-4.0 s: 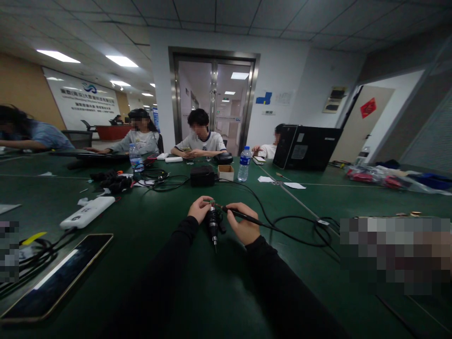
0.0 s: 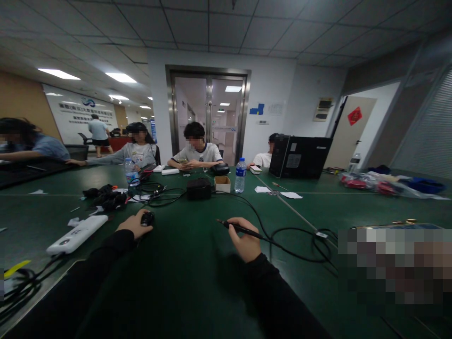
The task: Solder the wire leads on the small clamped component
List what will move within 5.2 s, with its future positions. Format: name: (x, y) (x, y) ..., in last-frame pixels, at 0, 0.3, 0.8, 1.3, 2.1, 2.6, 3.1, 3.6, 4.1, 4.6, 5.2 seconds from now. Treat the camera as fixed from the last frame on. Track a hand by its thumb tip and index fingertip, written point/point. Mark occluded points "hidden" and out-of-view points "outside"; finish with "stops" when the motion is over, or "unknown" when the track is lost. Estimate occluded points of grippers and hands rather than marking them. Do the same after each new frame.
black corded soldering iron: (244, 230) (244, 230) (246, 231) (244, 230) (239, 235) stops
black and silver cylindrical component with wire leads: (145, 220) (181, 231) (207, 243) stops
left hand: (152, 225)/(147, 214) (187, 236)/(183, 220) (214, 239)/(205, 223) (207, 221)/(206, 222) (207, 223)/(206, 219) stops
right hand: (232, 225)/(228, 224) (232, 225)/(228, 224) (232, 223)/(228, 223) (228, 225)/(224, 224) (224, 229)/(219, 229) stops

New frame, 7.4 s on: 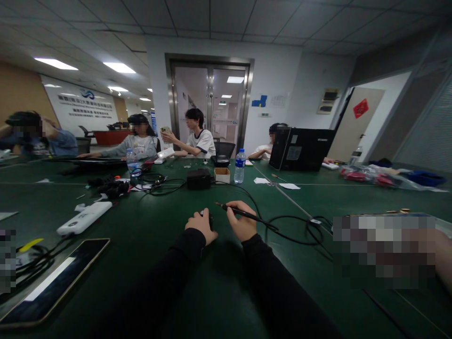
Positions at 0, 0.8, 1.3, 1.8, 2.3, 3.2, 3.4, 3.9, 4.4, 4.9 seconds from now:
black and silver cylindrical component with wire leads: (209, 224) (138, 204) (126, 211) (126, 211) (126, 211) (146, 207) (168, 210) (209, 223) (209, 228) (209, 228)
left hand: (216, 233)/(206, 210) (147, 211)/(138, 200) unknown

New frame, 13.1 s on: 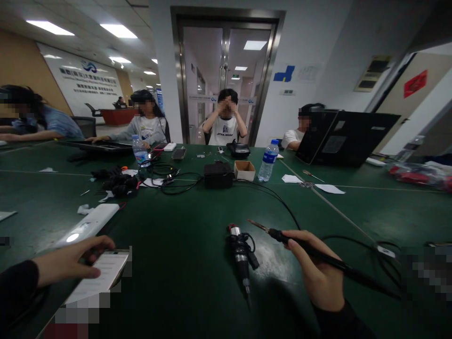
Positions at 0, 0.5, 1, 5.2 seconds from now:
left hand: (101, 268)/(112, 249) (105, 259)/(113, 249) (104, 262)/(112, 249) unknown

